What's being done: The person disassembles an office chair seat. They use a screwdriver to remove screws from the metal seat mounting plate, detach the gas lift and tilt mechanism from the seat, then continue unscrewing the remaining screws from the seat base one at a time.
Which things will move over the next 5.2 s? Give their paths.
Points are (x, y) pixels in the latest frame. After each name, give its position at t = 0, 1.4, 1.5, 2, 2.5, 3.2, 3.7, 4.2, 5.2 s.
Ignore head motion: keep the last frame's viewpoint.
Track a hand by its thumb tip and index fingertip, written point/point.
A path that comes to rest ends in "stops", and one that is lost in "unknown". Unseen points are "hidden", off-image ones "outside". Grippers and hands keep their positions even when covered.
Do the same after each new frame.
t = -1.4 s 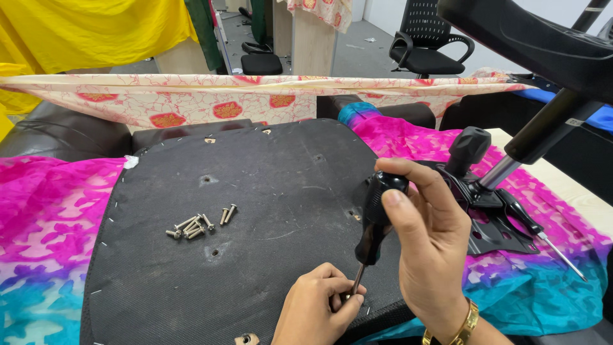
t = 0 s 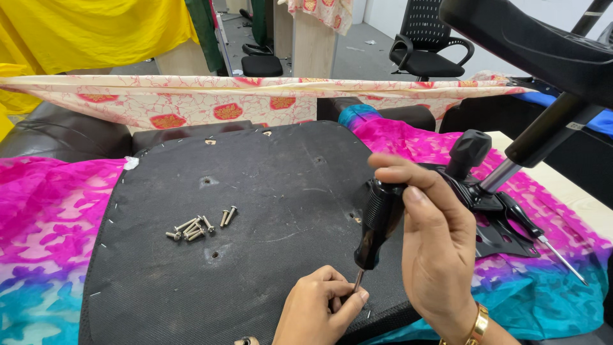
large black-handled screwdriver: (374, 235) (375, 235) (372, 237) (374, 235) (380, 237) (374, 237) (381, 240) (394, 247) (376, 239)
right hand: (408, 195)/(387, 182) (395, 202)/(394, 175) (406, 206)/(388, 181) (378, 211)/(389, 170) (384, 207)/(395, 165) (392, 208)/(387, 178) (391, 207)/(400, 183) (386, 201)/(412, 193) (388, 207)/(394, 176)

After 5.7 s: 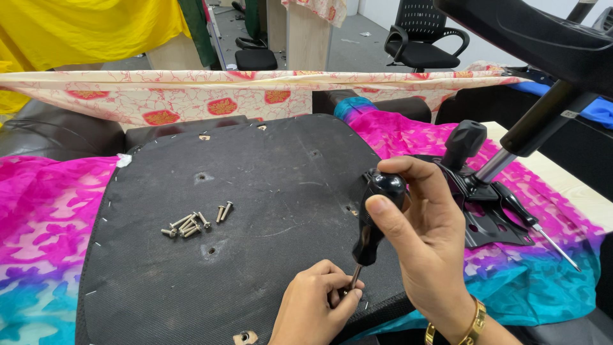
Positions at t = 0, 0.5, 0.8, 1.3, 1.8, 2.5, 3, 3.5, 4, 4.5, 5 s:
large black-handled screwdriver: (371, 233) (372, 230) (375, 235) (372, 235) (379, 240) (375, 238) (376, 232) (376, 235) (377, 236) (382, 235) (383, 238)
left hand: (356, 292)/(358, 285) (356, 293)/(357, 285) (355, 294)/(358, 284) (357, 294)/(359, 288) (358, 296)/(360, 289) (359, 296)/(360, 289) (361, 296)/(362, 289) (360, 295)/(359, 287) (359, 295)/(359, 287) (357, 297)/(360, 288) (356, 312)/(358, 276)
right hand: (379, 199)/(384, 167) (390, 199)/(386, 161) (380, 204)/(393, 167) (368, 204)/(388, 168) (369, 202)/(391, 174) (392, 202)/(391, 174) (371, 192)/(395, 165) (386, 197)/(380, 165) (392, 204)/(382, 169) (376, 208)/(391, 173) (394, 221)/(398, 175)

